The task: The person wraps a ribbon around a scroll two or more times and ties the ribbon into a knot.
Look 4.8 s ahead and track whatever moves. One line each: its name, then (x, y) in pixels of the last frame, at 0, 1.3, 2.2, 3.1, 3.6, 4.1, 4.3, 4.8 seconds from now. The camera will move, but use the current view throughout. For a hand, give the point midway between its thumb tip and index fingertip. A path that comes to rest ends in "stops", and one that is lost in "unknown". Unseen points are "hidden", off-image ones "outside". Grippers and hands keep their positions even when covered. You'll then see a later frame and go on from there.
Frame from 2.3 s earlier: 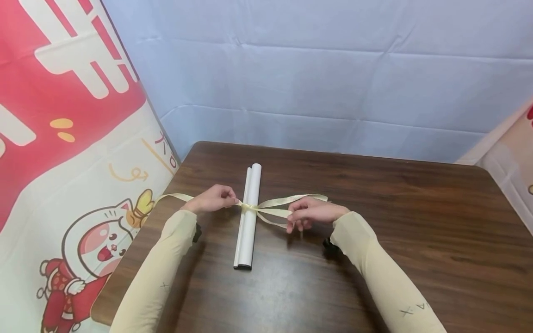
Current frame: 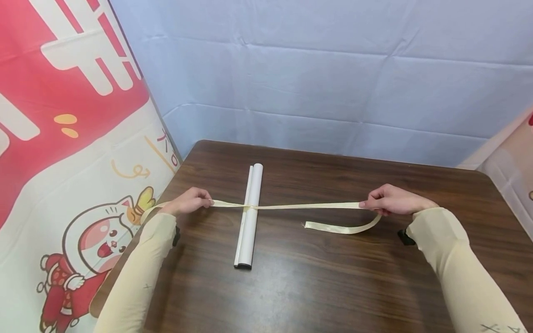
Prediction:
left hand: (218, 204) (223, 205) (238, 208) (231, 222) (244, 212) (251, 203) (251, 202) (245, 200)
right hand: (376, 208) (365, 213) (290, 211) (292, 214) stops

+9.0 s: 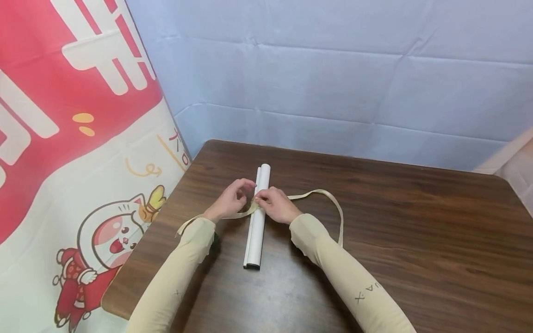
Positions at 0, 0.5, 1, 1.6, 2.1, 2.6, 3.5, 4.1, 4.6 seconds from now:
left hand: (257, 193) (263, 201) (253, 202) (236, 210) (238, 226) (254, 250) (283, 301) (290, 324) outside
right hand: (261, 201) (262, 209) (264, 203) (266, 195) (268, 194) stops

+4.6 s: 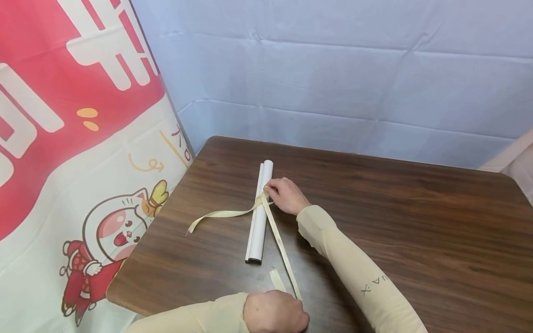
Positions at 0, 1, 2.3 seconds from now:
left hand: (293, 330) (271, 200) (266, 190)

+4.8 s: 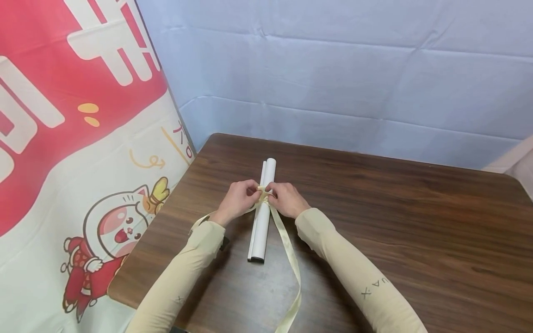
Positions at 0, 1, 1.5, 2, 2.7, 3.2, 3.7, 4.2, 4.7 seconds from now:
left hand: (266, 193) (263, 191) (260, 189) (253, 186) (244, 189) (241, 191) stops
right hand: (274, 193) (277, 193) (282, 194) (290, 195) (307, 196) (307, 198) (307, 200) (311, 200) (312, 201)

